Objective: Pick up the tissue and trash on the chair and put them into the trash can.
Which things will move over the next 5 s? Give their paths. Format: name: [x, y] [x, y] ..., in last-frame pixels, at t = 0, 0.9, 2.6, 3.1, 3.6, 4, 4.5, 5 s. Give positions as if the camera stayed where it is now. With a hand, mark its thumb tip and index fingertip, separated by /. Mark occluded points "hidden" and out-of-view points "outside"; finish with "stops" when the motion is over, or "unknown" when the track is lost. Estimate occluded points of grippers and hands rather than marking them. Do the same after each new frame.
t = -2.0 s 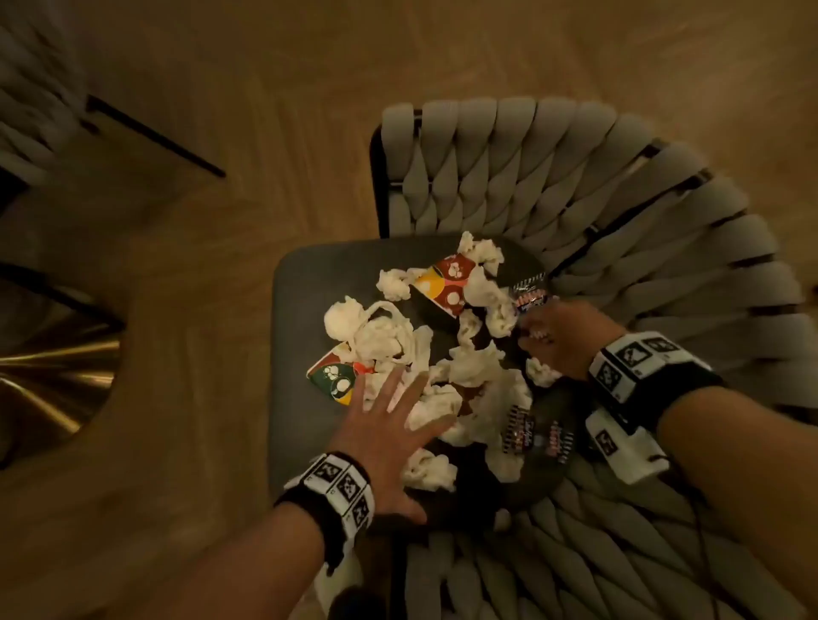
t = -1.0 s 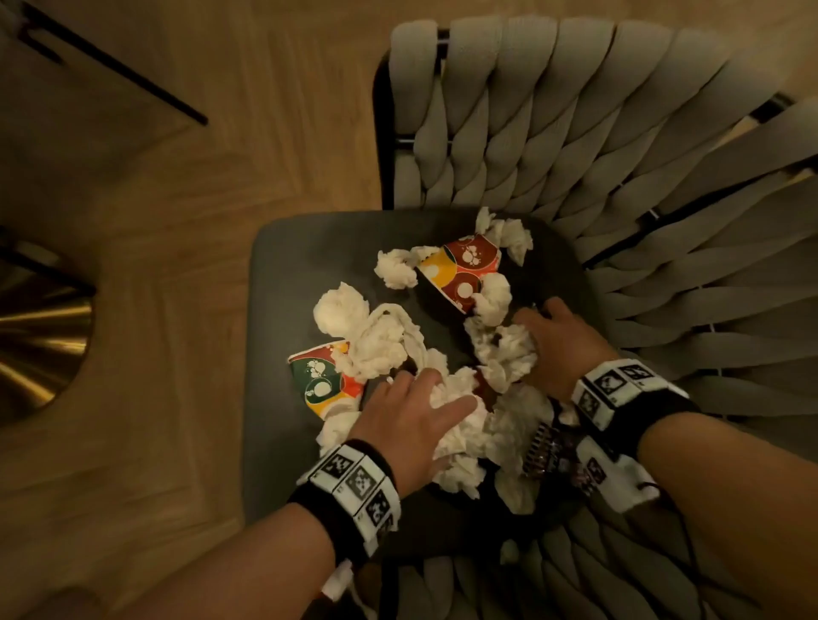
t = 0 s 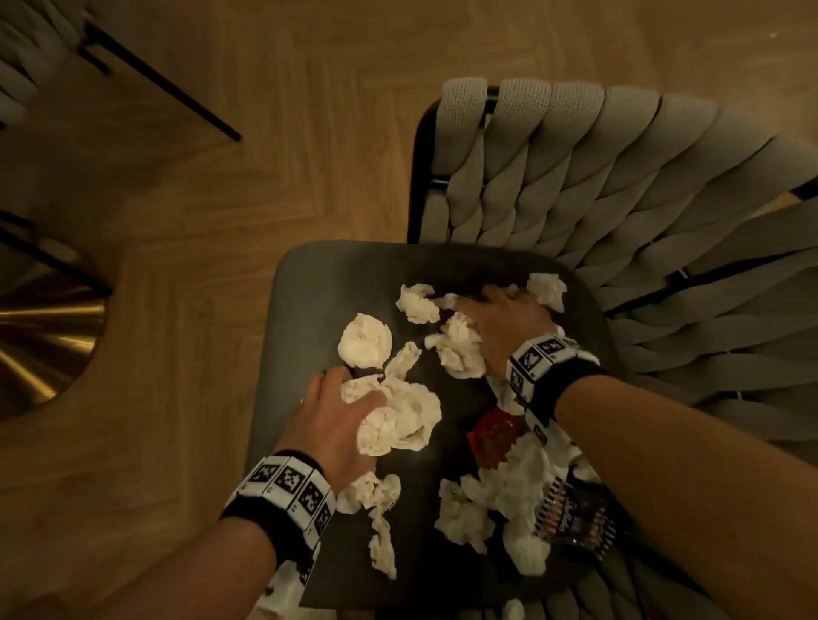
bunch of tissues with green patterned paper cup: [387, 412] outside outside outside outside outside outside hidden
bunch of tissues with red and yellow paper cup: [470, 335] hidden hidden hidden outside outside outside hidden
left hand: [374, 458]/[386, 398] outside/[165, 590] outside outside outside outside outside outside
right hand: [478, 346]/[455, 298] [612, 444]/[590, 315] unknown

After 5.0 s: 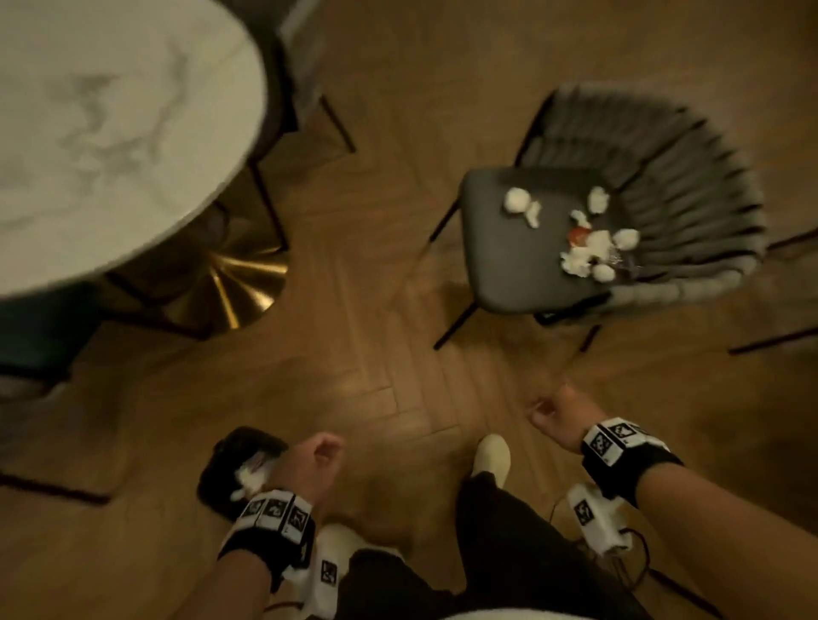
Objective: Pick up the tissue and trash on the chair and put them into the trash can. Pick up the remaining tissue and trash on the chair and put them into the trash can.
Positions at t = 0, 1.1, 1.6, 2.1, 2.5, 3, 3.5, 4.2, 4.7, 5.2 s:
bunch of tissues and candy wrappers: [592, 253] [592, 253] hidden hidden hidden hidden hidden [546, 206] [541, 210] [527, 235]
small bunch of crumpled tissues: [625, 239] [625, 239] [625, 239] [625, 239] [625, 239] [625, 239] [625, 239] [603, 185] [585, 219] hidden

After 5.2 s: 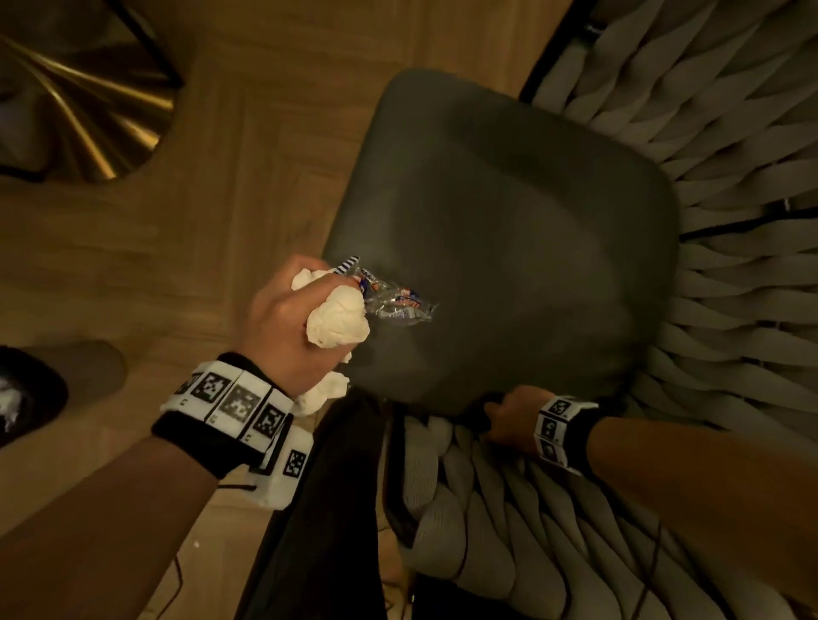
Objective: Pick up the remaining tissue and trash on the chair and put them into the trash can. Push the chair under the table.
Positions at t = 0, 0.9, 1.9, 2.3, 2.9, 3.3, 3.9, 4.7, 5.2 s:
gray chair with woven backrest: [518, 262] [518, 262] [518, 262] [518, 262] [518, 262] [518, 262] [518, 262] [518, 262] [501, 279]
bunch of tissues and candy wrappers: [336, 316] hidden hidden outside stops

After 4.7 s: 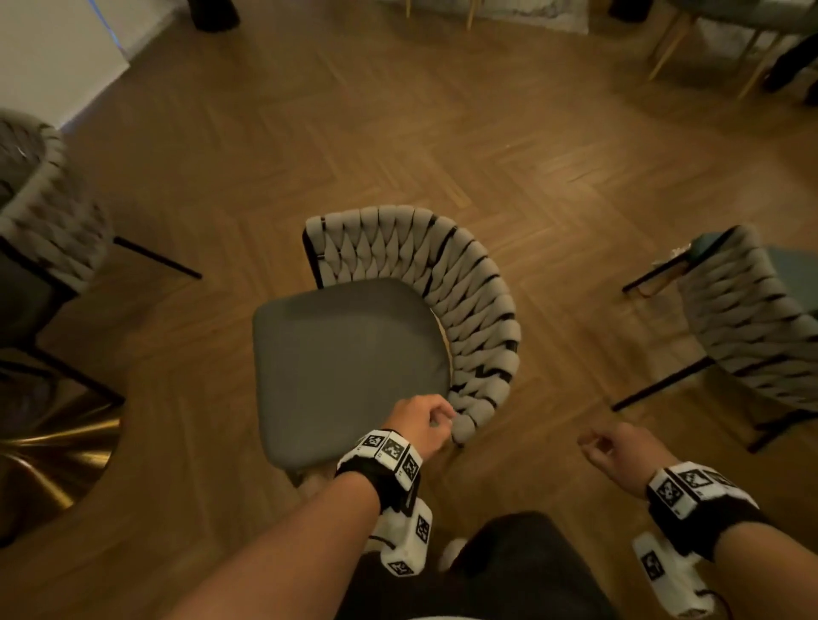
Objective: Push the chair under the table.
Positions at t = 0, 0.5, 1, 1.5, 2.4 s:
gray chair with woven backrest: [367, 364] [356, 371] [346, 384] [295, 415] [167, 461]
left hand: [450, 423]/[457, 421] [534, 354]/[497, 340] [504, 362]/[482, 346] [422, 454]/[381, 464] [180, 563]/[152, 593]
right hand: [586, 453]/[579, 453] [535, 281]/[494, 258] [496, 293]/[464, 290] [429, 391]/[419, 369] [211, 484]/[225, 453]

